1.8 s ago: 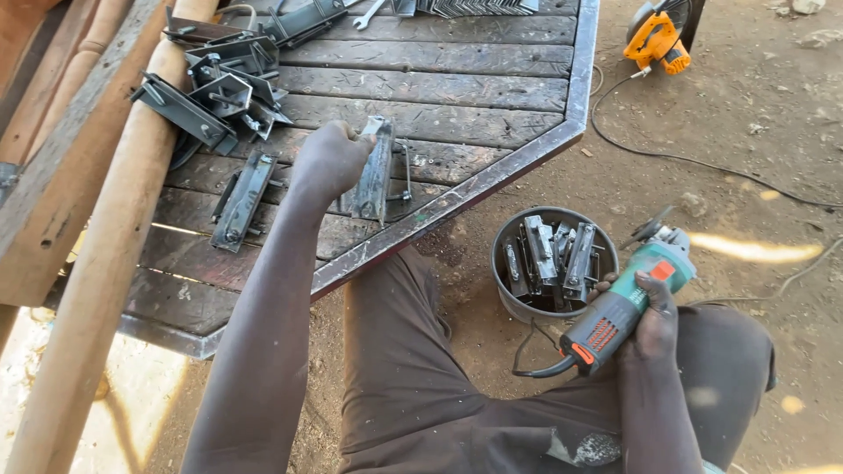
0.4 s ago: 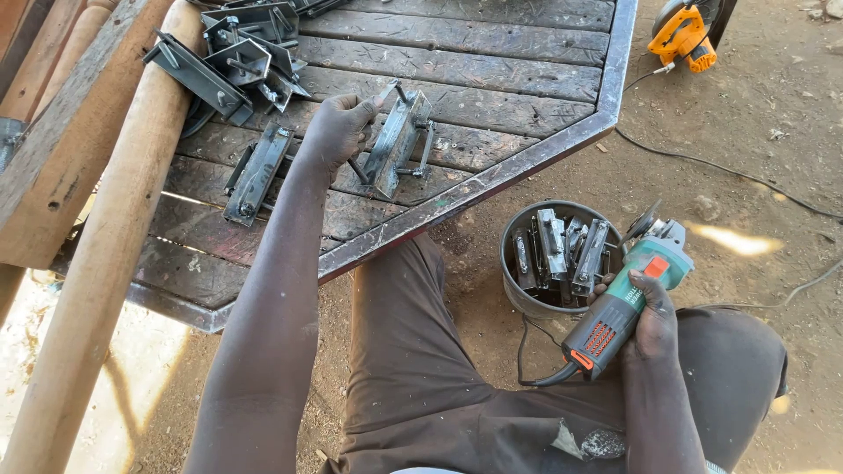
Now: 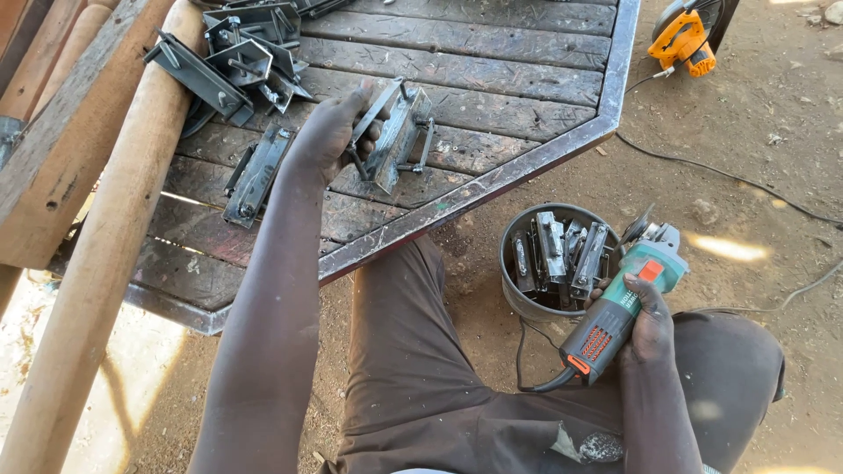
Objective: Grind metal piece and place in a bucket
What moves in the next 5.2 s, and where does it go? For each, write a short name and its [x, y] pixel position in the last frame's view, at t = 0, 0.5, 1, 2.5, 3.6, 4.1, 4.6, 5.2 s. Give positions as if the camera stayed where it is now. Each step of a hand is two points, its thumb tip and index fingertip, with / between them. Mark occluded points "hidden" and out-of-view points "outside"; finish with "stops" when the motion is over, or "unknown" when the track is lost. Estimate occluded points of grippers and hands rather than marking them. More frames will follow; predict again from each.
teal and grey angle grinder: [626, 298] [622, 296] [620, 295] [622, 306] [637, 288] [635, 330] [636, 320] [645, 254]
welded steel bracket with bolts: [396, 138] [394, 133] [393, 131] [404, 138] [582, 101] [600, 124] [622, 205] [534, 194]
left hand: [369, 84]/[386, 116] [369, 96]/[372, 109] [367, 96]/[375, 114] [412, 112]/[409, 117] [611, 78]/[594, 83] [633, 107]/[620, 102] [649, 148]/[639, 192] [572, 157]/[570, 171]
right hand: [626, 279]/[612, 280] [616, 280]/[609, 280] [614, 278]/[608, 279] [619, 287]/[622, 283] [629, 271]/[634, 269] [629, 309]/[644, 303] [593, 302]/[653, 292] [590, 261]/[656, 256]

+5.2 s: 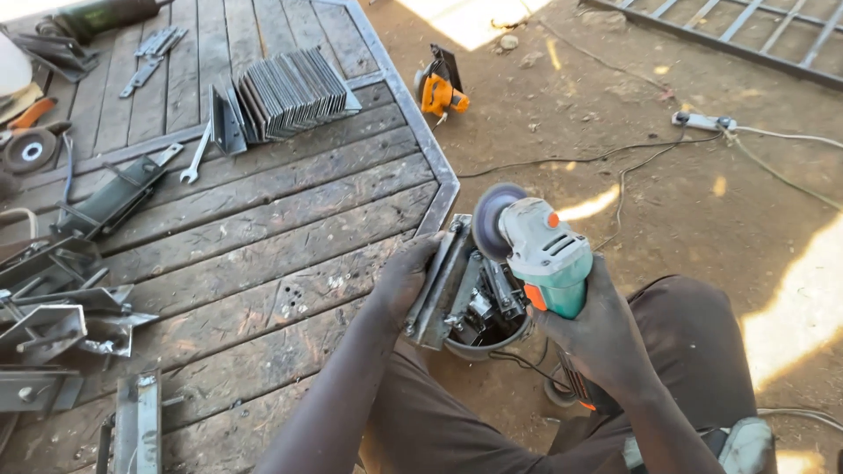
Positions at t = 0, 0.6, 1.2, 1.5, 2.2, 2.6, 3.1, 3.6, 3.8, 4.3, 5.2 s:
teal and grey angle grinder: [556, 276] [547, 317] [548, 326] [550, 325] [551, 327] [543, 347] [550, 336] [549, 352] [544, 358] [544, 338] [536, 376]
welded steel bracket with bolts: [443, 280] [451, 273] [452, 278] [453, 273] [449, 272] [441, 266] [447, 274] [445, 273] [442, 274] [450, 273] [434, 248]
left hand: [451, 235]/[457, 246] [446, 240]/[454, 242] [447, 241]/[457, 245] [445, 237]/[454, 239] [432, 234]/[440, 239] [422, 222]/[445, 237] [436, 227]/[449, 247] [431, 228]/[444, 238] [429, 226]/[442, 239] [438, 226]/[448, 234] [404, 216]/[433, 219]
right hand: [527, 309]/[563, 272] [528, 347]/[564, 304] [533, 357]/[568, 311] [531, 358]/[567, 311] [531, 360]/[565, 314] [515, 388]/[523, 311] [525, 366]/[537, 304] [522, 400]/[526, 338] [523, 402]/[518, 347] [527, 366]/[559, 323] [516, 421]/[507, 336]

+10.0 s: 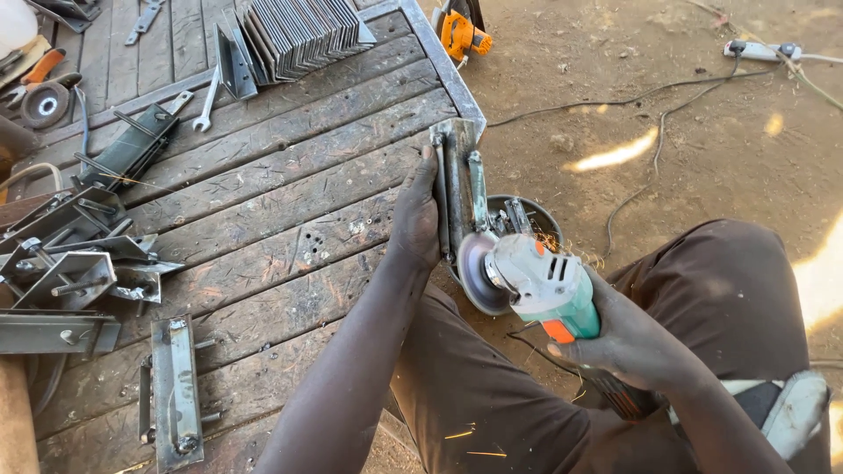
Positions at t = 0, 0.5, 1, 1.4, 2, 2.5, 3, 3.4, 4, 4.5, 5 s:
teal and grey angle grinder: [565, 311] [551, 307] [556, 312] [599, 270] [595, 222] [592, 216] [589, 210] [597, 217] [619, 234] [621, 272] [614, 283]
welded steel bracket with bolts: [458, 187] [459, 187] [457, 188] [460, 198] [481, 240] [479, 253] [480, 255] [475, 237] [480, 208] [401, 148] [343, 198]
left hand: [428, 152]/[460, 159] [429, 152]/[458, 154] [425, 156]/[459, 159] [429, 154]/[467, 161] [484, 188]/[488, 199] [490, 177]/[498, 196] [474, 181]/[481, 197] [478, 177]/[486, 193] [458, 161]/[471, 186] [371, 149]/[372, 136] [327, 224]/[315, 221]
right hand: [547, 349]/[539, 272] [533, 347]/[527, 276] [539, 350]/[533, 283] [574, 301]/[595, 250] [579, 249]/[618, 203] [583, 252]/[608, 194] [584, 248]/[601, 188] [585, 254]/[614, 202] [587, 265]/[623, 218] [591, 281]/[608, 243] [596, 281]/[602, 257]

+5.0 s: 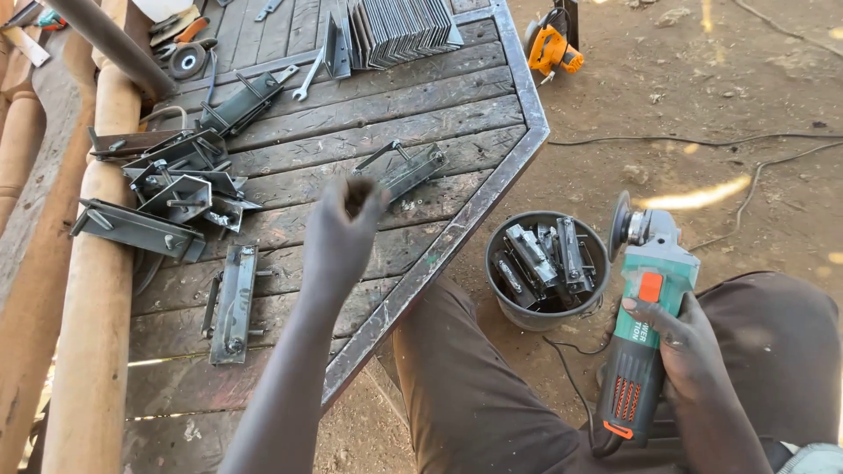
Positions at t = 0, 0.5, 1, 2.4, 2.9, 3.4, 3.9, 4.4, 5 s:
teal and grey angle grinder: [645, 311] [678, 321] [739, 287] [601, 294] [591, 294] [592, 298] [589, 295] [586, 307] [600, 292]
welded steel bracket with bolts: [403, 174] [410, 204] [552, 310] [513, 280] [505, 278] [506, 281] [496, 284] [495, 280] [513, 288]
left hand: [385, 193]/[376, 190] [436, 214]/[379, 173] [556, 284]/[557, 291] [493, 258]/[501, 262] [484, 241]/[482, 248] [477, 251]/[495, 260] [473, 256]/[481, 260] [476, 274]/[471, 276] [498, 258]/[518, 269]
right hand: [626, 304]/[639, 284] [665, 308]/[662, 292] [717, 291]/[745, 257] [586, 308]/[592, 276] [581, 321]/[582, 283] [587, 326]/[600, 284] [588, 325]/[595, 279] [587, 335]/[589, 280] [598, 321]/[611, 285]

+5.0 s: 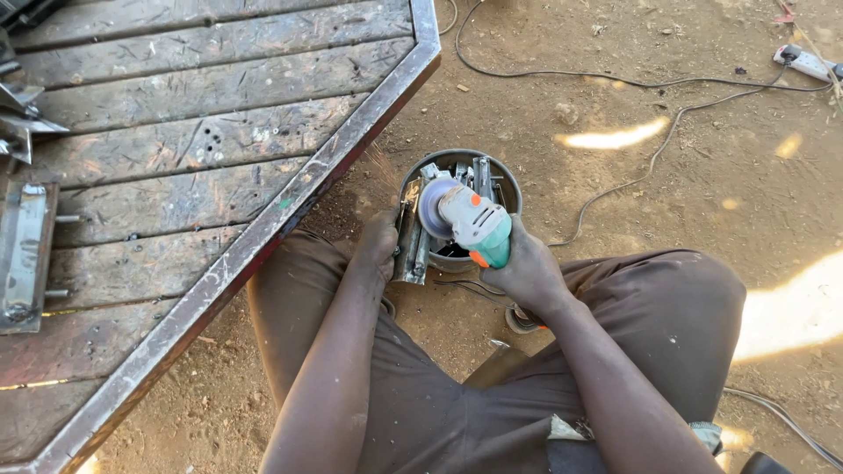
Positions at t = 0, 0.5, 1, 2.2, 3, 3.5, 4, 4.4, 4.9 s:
teal and grey angle grinder: [487, 240] [474, 255] [473, 256] [512, 219] [502, 222] [480, 250] [477, 258] [478, 264] [490, 257]
welded steel bracket with bolts: [414, 232] [398, 224] [388, 216] [426, 254] [421, 237] [407, 224] [397, 217] [381, 206] [378, 205]
left hand: [397, 199]/[420, 212] [375, 216]/[376, 215] [361, 195]/[367, 204] [428, 210]/[432, 235] [410, 199]/[424, 217] [388, 188]/[405, 205] [371, 194]/[386, 196] [341, 184]/[365, 193] [342, 182]/[362, 183]
right hand: [482, 271]/[500, 232] [476, 289]/[487, 224] [479, 289]/[487, 239] [497, 249]/[529, 221] [492, 254]/[518, 227] [480, 284]/[495, 244] [478, 293]/[491, 242] [479, 301]/[491, 250] [483, 293]/[502, 254]

